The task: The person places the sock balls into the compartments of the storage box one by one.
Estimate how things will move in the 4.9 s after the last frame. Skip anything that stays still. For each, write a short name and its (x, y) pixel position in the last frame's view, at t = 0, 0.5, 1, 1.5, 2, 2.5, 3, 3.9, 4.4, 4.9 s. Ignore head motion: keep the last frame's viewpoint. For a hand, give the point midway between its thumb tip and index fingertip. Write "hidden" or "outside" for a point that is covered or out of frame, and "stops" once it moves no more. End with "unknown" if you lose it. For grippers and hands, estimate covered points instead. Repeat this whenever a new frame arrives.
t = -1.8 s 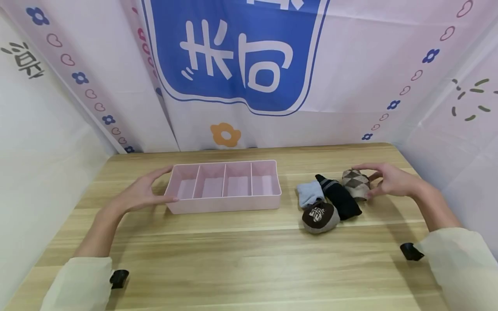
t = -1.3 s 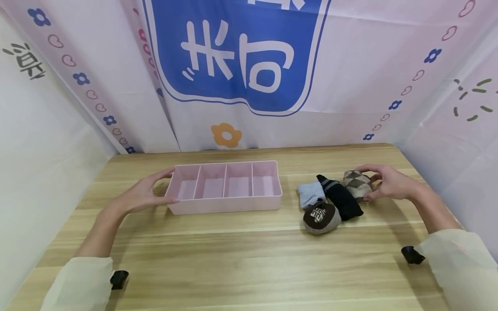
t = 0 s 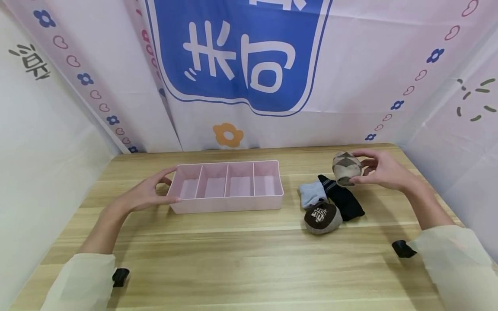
beige argyle sock ball: (346, 168) (334, 167) (321, 168) (310, 168) (294, 170) (279, 172) (268, 173) (251, 172) (239, 173) (231, 173)
right hand: (342, 168) (328, 167) (316, 167) (305, 167) (289, 168) (275, 170) (264, 170) (247, 172) (234, 172) (226, 172)

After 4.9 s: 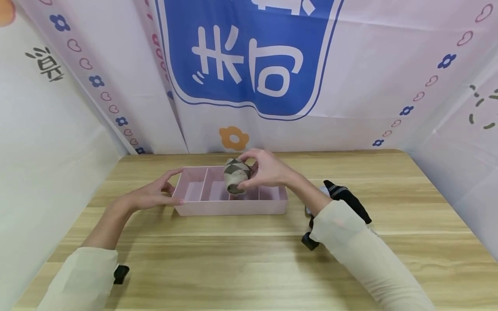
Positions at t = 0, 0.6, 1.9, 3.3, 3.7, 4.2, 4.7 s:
beige argyle sock ball: (237, 175) (226, 178) (206, 178) (189, 182) (188, 183) (189, 188) (189, 188)
right hand: (231, 175) (221, 177) (201, 175) (184, 180) (182, 182) (184, 190) (181, 189)

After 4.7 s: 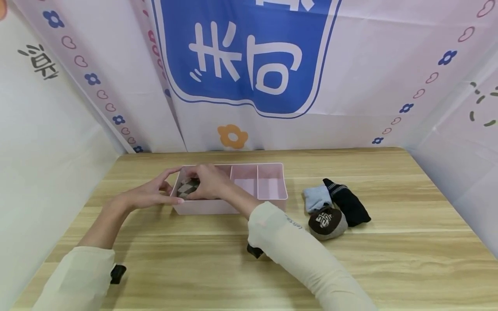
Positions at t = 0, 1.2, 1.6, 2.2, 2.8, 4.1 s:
right hand: (179, 189) (224, 176) (246, 171) (274, 168) (299, 175) (309, 197)

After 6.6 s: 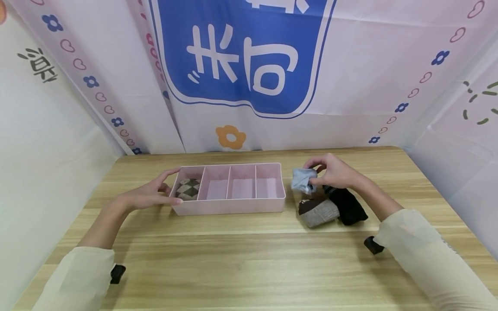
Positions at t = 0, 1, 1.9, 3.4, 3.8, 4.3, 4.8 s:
light blue sock ball: (304, 181) (297, 173) (277, 172) (225, 176) (216, 178) (215, 187) (216, 189)
right hand: (299, 176) (293, 169) (273, 168) (220, 172) (209, 173) (206, 183) (207, 185)

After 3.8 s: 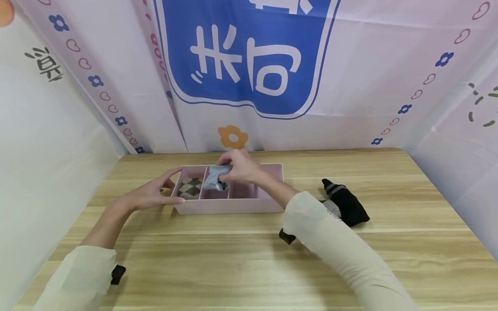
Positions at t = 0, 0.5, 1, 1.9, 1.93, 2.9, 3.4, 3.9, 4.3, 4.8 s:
light blue sock ball: (218, 178) (217, 187) stops
black striped sock bundle: (347, 203) (347, 203) (347, 203) (347, 203) (347, 203) (347, 203) (346, 204) (346, 204) (349, 198) (345, 184)
right hand: (212, 173) (208, 182) (209, 184) (260, 174) (262, 175) (327, 188) (335, 201) (334, 200) (335, 195) (334, 181)

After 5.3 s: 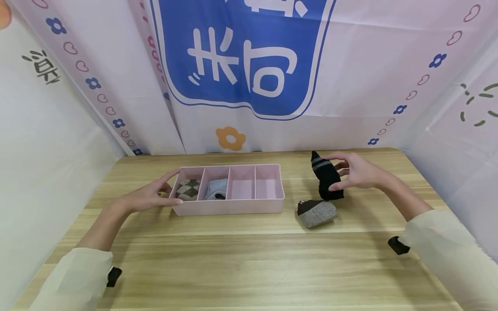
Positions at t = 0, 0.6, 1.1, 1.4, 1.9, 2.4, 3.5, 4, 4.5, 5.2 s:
black striped sock bundle: (327, 175) (308, 171) (293, 168) (284, 169) (269, 171) (254, 172) (242, 180) (242, 183) stops
right hand: (319, 173) (302, 168) (287, 166) (278, 166) (262, 168) (247, 170) (233, 181) (234, 184) (281, 180) (303, 203)

